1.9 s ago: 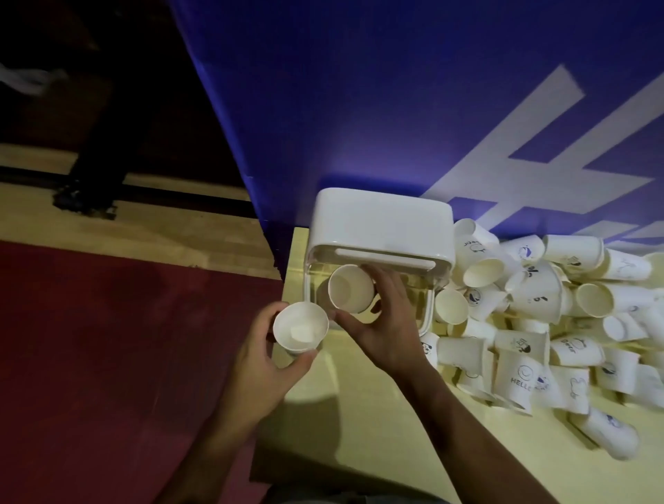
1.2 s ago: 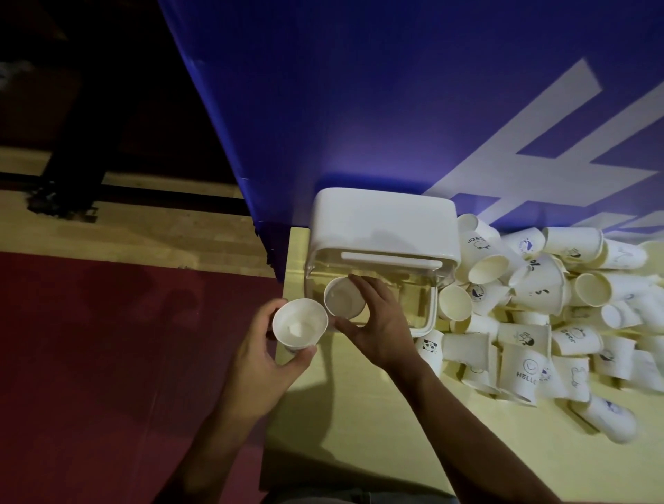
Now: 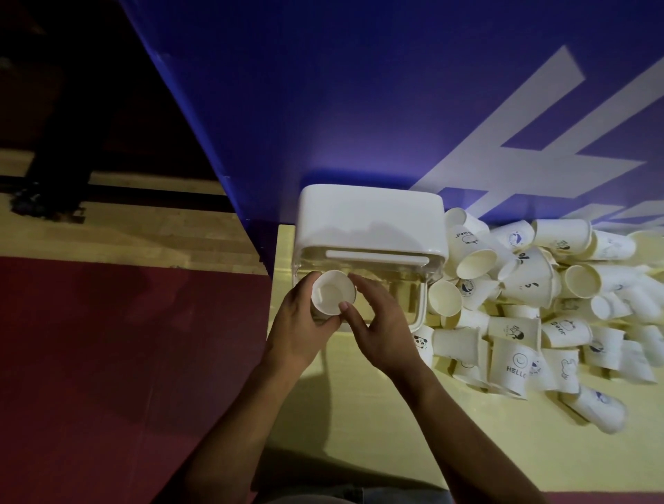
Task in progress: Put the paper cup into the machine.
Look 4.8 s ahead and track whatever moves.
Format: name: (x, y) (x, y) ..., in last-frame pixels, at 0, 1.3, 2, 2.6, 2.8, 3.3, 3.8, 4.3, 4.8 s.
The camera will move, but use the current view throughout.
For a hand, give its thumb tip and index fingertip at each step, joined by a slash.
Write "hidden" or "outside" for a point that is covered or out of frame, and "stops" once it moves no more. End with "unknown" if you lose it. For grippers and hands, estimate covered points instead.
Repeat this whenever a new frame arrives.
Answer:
white paper cup with black print: (531, 277) (531, 277) (532, 268) (583, 291) (577, 293) (551, 307) (365, 317) (332, 292) (317, 294)
white paper cup with small drawing: (561, 236) (561, 236) (561, 236) (559, 235) (566, 239) (622, 289) (450, 314) (417, 308) (346, 292)
left hand: (348, 312)/(325, 273) (503, 332)/(488, 284) (558, 279)/(537, 250) (611, 316)/(589, 271) (609, 319)/(586, 274) (591, 338)/(554, 284) (394, 348)/(361, 298) (350, 318)/(325, 274) (339, 318)/(327, 276)
right hand: (343, 302)/(350, 277) (509, 368)/(495, 359) (658, 378)/(656, 372) (562, 260)/(580, 219) (569, 259)/(592, 221) (614, 308)/(649, 261) (436, 340)/(463, 289) (395, 333)/(432, 284) (326, 320)/(354, 266)

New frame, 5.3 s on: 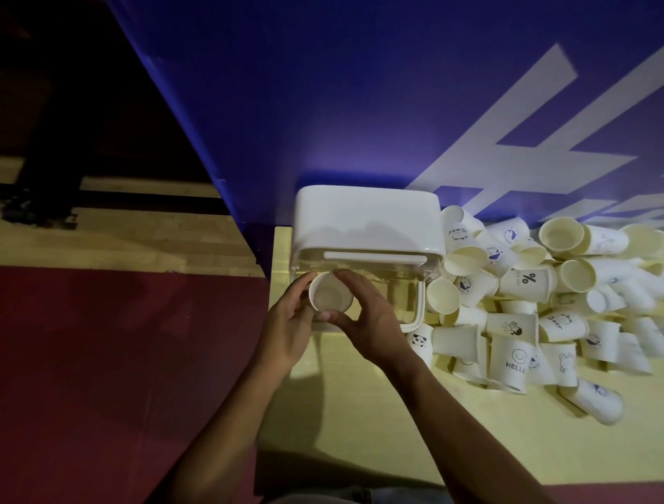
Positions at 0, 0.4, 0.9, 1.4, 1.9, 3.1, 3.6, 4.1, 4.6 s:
white paper cup with percent sign: (526, 283) (526, 283) (526, 283) (526, 283) (532, 282) (558, 296) (410, 312) (333, 294) (332, 294)
white paper cup: (561, 236) (561, 236) (561, 236) (561, 236) (561, 236) (639, 273) (503, 302) (429, 304) (391, 291)
left hand: (309, 308)/(318, 275) (311, 304)/(319, 278) (420, 335)/(420, 312) (576, 315)/(572, 273) (549, 298)/(551, 260) (602, 324)/(570, 275) (455, 339)/(406, 289) (352, 320)/(325, 279) (355, 320)/(325, 278)
right hand: (320, 314)/(335, 274) (326, 311)/(333, 272) (438, 342)/(436, 328) (601, 386)/(596, 378) outside/(662, 352) (640, 294)/outside (496, 327)/(523, 279) (419, 330)/(444, 282) (378, 317)/(405, 271)

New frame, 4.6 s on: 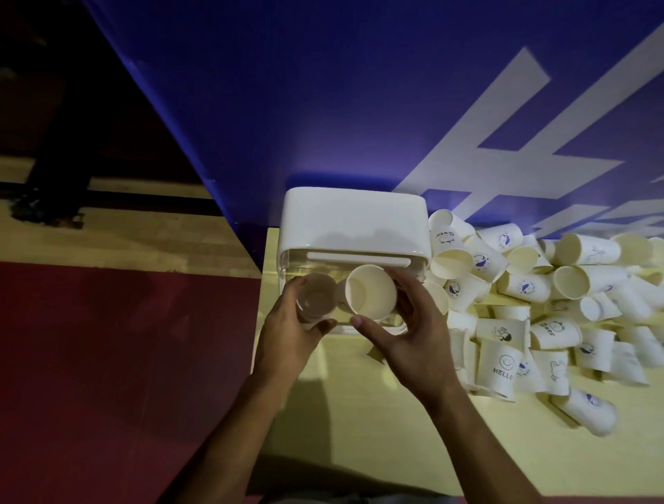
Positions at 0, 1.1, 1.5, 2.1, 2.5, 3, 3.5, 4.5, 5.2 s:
white paper cup: (368, 292) (316, 295) (319, 294) (316, 277) (317, 279) hidden hidden hidden hidden
left hand: (337, 321)/(308, 278) (297, 298)/(303, 278) (299, 304)/(307, 289) (306, 294)/(318, 273) (304, 297)/(312, 259) (407, 338)/(402, 302) (560, 346)/(546, 306) (585, 297)/(573, 261) (615, 305)/(600, 263)
right hand: (353, 318)/(382, 273) (306, 317)/(327, 272) (312, 321)/(334, 282) (317, 267)/(330, 273) (319, 273)/(331, 267) (433, 348)/(440, 324) (577, 384)/(577, 362) (663, 332)/(653, 319) (604, 307)/(589, 270)

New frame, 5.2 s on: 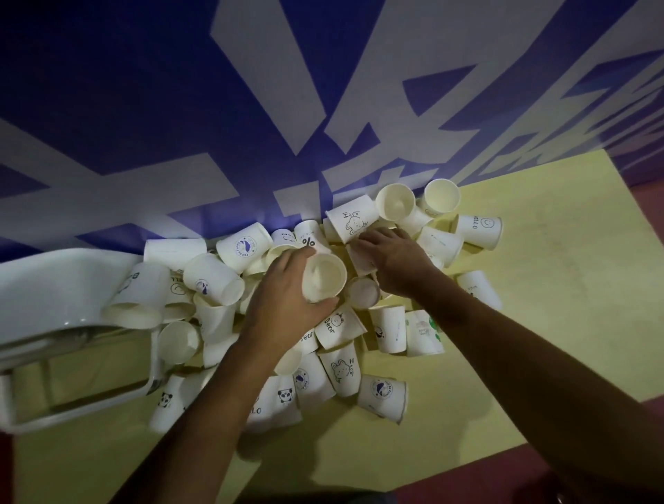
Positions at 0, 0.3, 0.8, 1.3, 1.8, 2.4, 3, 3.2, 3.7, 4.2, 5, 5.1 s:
white paper cup: (323, 276) (234, 332) (66, 414) (74, 382) (92, 381) hidden hidden hidden hidden hidden hidden hidden
white paper cup with faint print: (365, 257) (360, 263) (217, 335) (125, 392) (93, 383) (119, 373) (120, 371) (120, 371) (120, 371) (120, 371) hidden hidden
plain white paper cup: (159, 405) (159, 405) (159, 405) (159, 405) (159, 405) (159, 405) (159, 405) (200, 396) (222, 386) (164, 401) (83, 379) (85, 377)
HELLO smiley paper cup: (259, 399) (259, 399) (259, 399) (259, 399) (259, 399) (259, 399) (259, 399) (259, 399) (259, 399) (263, 392) (201, 394) (160, 390)
left hand: (337, 299)/(315, 252) (264, 356)/(225, 305) (105, 430)/(51, 395) (97, 399)/(64, 359) (111, 409)/(93, 351) (86, 381)/(99, 355) (108, 439)/(109, 396) (193, 436)/(188, 380) (220, 415)/(207, 373) (168, 437)/(139, 392) (85, 404)/(50, 366) (88, 403)/(55, 364)
right hand: (380, 282)/(357, 245) (358, 285)/(346, 248) (194, 372)/(213, 309) (105, 430)/(117, 374) (71, 417)/(96, 359) (104, 398)/(127, 348) (155, 416)/(155, 390) (231, 445)/(226, 422) (248, 412)/(283, 392) (224, 382)/(261, 388) (155, 417)/(192, 384) (107, 431)/(150, 378)

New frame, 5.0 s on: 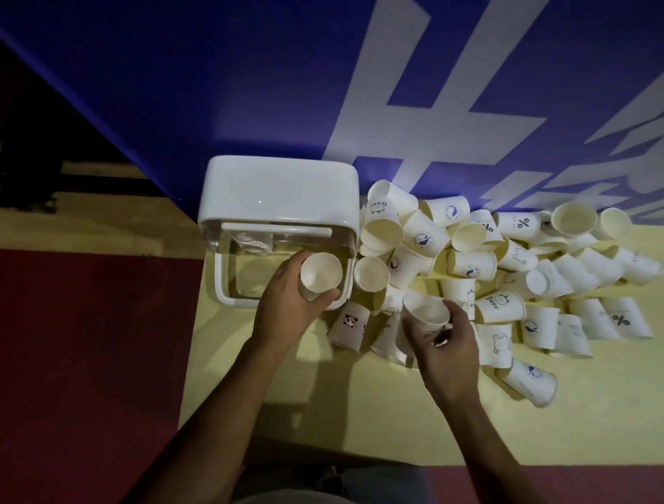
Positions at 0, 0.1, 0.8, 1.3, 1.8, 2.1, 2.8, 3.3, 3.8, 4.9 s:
HELLO smiley paper cup: (425, 315) (410, 298) (340, 281) (322, 281) (320, 282) (323, 280) (323, 280) (323, 280) (323, 280) hidden
paper cup with dark cartoon figure: (442, 310) (442, 310) (442, 310) (442, 310) (442, 310) (442, 310) (491, 306) (479, 331) (353, 318) (315, 276)
paper cup with blue whale logo: (529, 381) (529, 381) (529, 381) (529, 381) (529, 381) (529, 381) (529, 381) (550, 386) (434, 329) hidden
left hand: (338, 291)/(310, 253) (339, 291)/(311, 253) (330, 306)/(309, 260) (302, 277)/(307, 260) (312, 283)/(308, 263) (432, 323)/(435, 286) (512, 334)/(494, 282) (501, 358)/(482, 309) (375, 345)/(350, 295) (329, 299)/(304, 251)
right hand: (407, 317)/(433, 302) (389, 312)/(424, 282) (328, 300)/(355, 260) (308, 300)/(332, 262) (330, 302)/(345, 268) (430, 362)/(426, 343) (524, 408)/(559, 371) (547, 411)/(573, 378) (419, 357)/(447, 309) (346, 304)/(360, 290)

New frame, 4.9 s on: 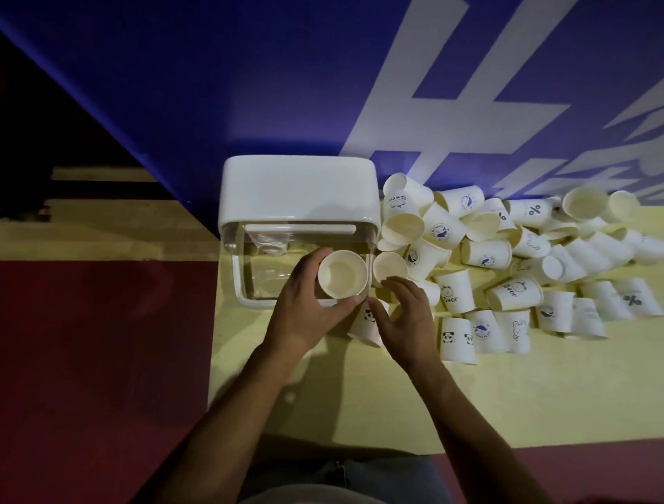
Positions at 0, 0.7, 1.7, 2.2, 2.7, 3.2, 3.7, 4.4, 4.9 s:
paper cup with dark cartoon figure: (342, 274) (348, 277) (359, 278) (359, 278) (359, 278) hidden hidden hidden hidden
paper cup with rabbit drawing: (515, 330) (515, 330) (513, 321) (593, 366) (563, 323) (429, 307) (428, 300) (351, 278) (351, 278)
paper cup with deer drawing: (514, 294) (514, 294) (514, 294) (525, 293) (498, 297) (347, 279) (348, 276) hidden hidden
left hand: (360, 296)/(330, 249) (360, 297)/(341, 257) (504, 351)/(496, 312) (547, 305)/(524, 273) (526, 323)/(494, 272) (368, 303)/(338, 258) (365, 297)/(343, 255) (332, 275)/(340, 259) (342, 282)/(338, 260)
right hand: (371, 300)/(384, 286) (462, 329)/(467, 317) (507, 320)/(517, 322) (595, 368)/(609, 356) (566, 337)/(589, 305) (422, 326)/(448, 286) (416, 319)/(447, 278) (339, 291)/(361, 256) (354, 296)/(375, 260)

